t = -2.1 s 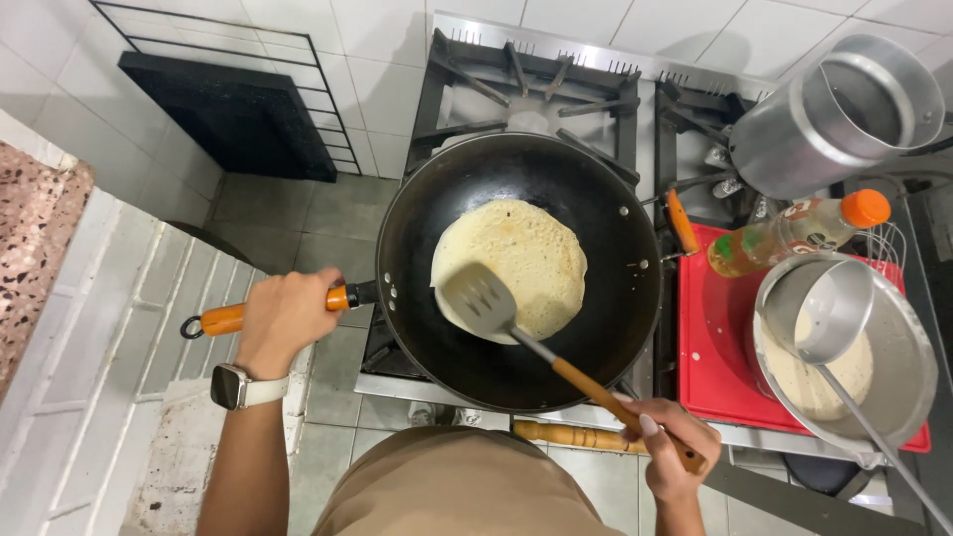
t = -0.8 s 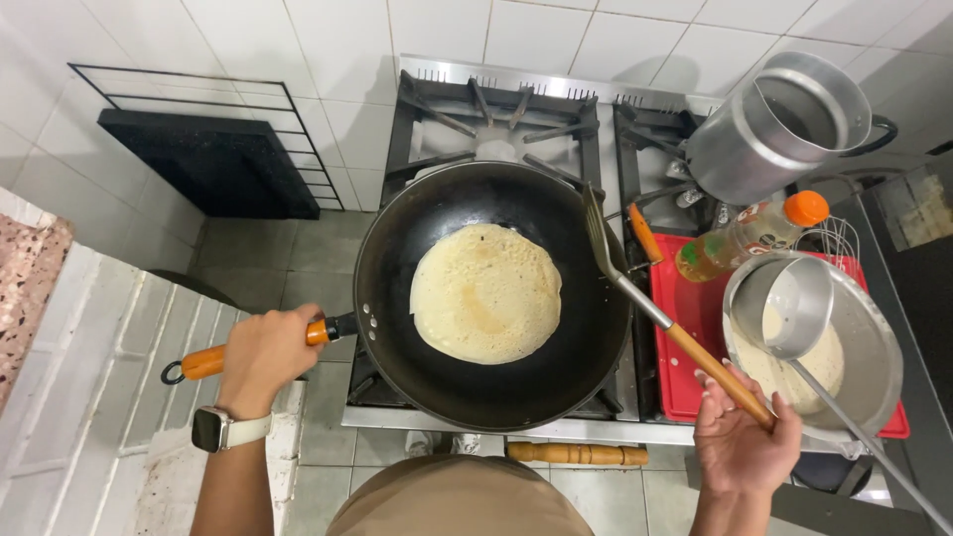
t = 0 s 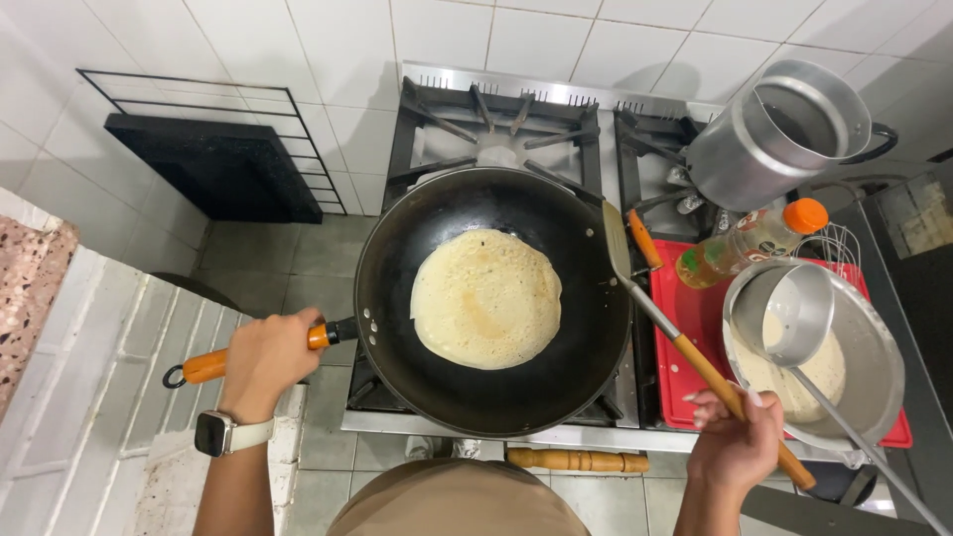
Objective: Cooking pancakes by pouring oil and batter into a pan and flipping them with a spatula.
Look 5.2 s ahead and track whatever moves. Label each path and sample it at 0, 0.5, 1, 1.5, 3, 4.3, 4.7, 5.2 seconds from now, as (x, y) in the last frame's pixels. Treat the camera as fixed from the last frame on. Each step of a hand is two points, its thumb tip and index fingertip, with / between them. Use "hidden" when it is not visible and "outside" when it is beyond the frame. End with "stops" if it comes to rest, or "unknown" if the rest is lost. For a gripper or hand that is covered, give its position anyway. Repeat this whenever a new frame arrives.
right hand: (747, 401)/(743, 406) (752, 397)/(748, 411) (751, 391)/(752, 413) (749, 393)/(748, 412) (756, 407)/(759, 427) (749, 404)/(751, 427) (745, 402)/(747, 425) (743, 401)/(742, 425)

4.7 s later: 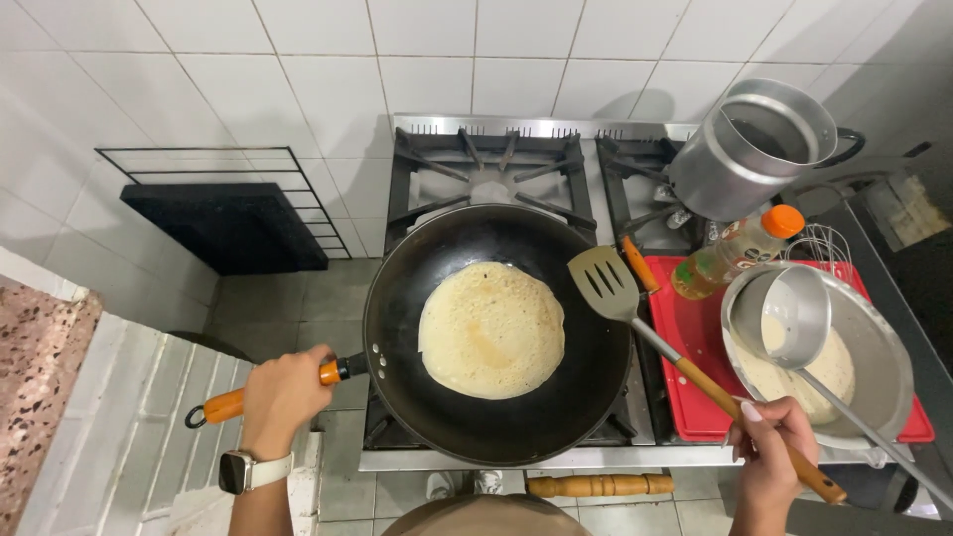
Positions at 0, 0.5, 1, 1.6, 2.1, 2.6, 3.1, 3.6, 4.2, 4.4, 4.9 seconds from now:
slotted spatula with wooden handle: (682, 362) (679, 364) (651, 352) (653, 374) (582, 399) (565, 409) (582, 420) (569, 435) (540, 374) stops
right hand: (749, 408)/(754, 431) (747, 407)/(749, 431) (706, 403)/(711, 404) (699, 422)/(713, 420) (653, 431)/(655, 448) (631, 421)/(632, 444) (645, 448)/(643, 438) (644, 514)/(643, 485) (596, 473)/(590, 443) (582, 452)/(572, 421) (593, 453)/(584, 427)

